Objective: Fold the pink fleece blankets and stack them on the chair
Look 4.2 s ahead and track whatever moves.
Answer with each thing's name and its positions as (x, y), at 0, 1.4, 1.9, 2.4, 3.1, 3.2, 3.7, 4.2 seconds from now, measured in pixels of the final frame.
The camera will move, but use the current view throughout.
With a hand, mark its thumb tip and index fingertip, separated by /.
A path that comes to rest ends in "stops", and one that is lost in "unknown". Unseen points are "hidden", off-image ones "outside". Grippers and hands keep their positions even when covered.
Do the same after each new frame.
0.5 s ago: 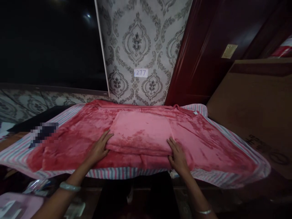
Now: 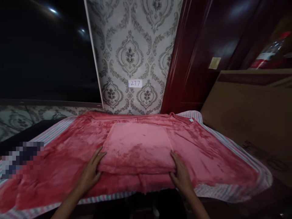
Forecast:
folded pink fleece blanket: (138, 148) hidden (133, 157) (135, 149) (128, 151) stops

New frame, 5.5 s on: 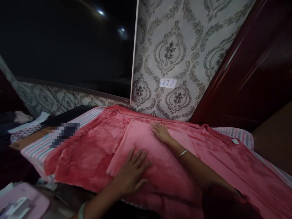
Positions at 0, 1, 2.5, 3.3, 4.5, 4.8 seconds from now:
left hand: (144, 180)/(151, 162) (132, 175)/(139, 161) (158, 196)/(167, 183) (158, 191)/(169, 176) (157, 132)/(157, 127) (163, 144)/(168, 139)
right hand: (151, 131)/(149, 125) (133, 126)/(133, 123) (166, 142)/(163, 135) (166, 142)/(164, 134) (164, 163)/(160, 150) (159, 163)/(155, 151)

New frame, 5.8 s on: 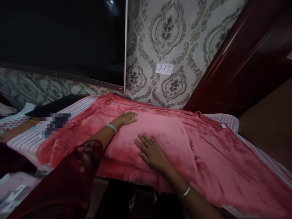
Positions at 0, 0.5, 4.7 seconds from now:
folded pink fleece blanket: (153, 143) (153, 143) (177, 164)
left hand: (137, 119)/(137, 115) (134, 145)/(136, 133) (147, 157)/(146, 155)
right hand: (139, 154)/(135, 142) (142, 153)/(138, 141) (201, 193)/(187, 181)

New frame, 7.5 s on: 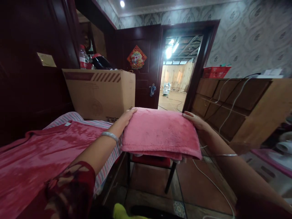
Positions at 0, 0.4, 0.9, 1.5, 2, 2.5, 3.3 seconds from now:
folded pink fleece blanket: (160, 131) (159, 133) (156, 141) (156, 141) (156, 141) hidden hidden
left hand: (140, 109)/(138, 112) (140, 111)/(138, 112) (126, 113)/(123, 108) (2, 203)/(8, 194) unknown
right hand: (181, 114)/(181, 112) (181, 117)/(182, 113) (169, 121)/(168, 110) (113, 208)/(98, 196) outside outside/(30, 215) outside

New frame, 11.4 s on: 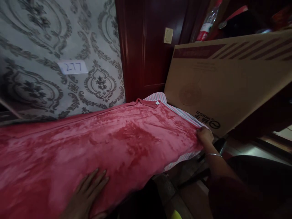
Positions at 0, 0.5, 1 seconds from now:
large coral-pink fleece blanket: (87, 149) (82, 155) (91, 149)
left hand: (103, 210)/(107, 181) (98, 208)/(106, 187) (93, 164)/(94, 151)
right hand: (197, 130)/(199, 130) (201, 130)/(202, 131) (178, 117)/(177, 115)

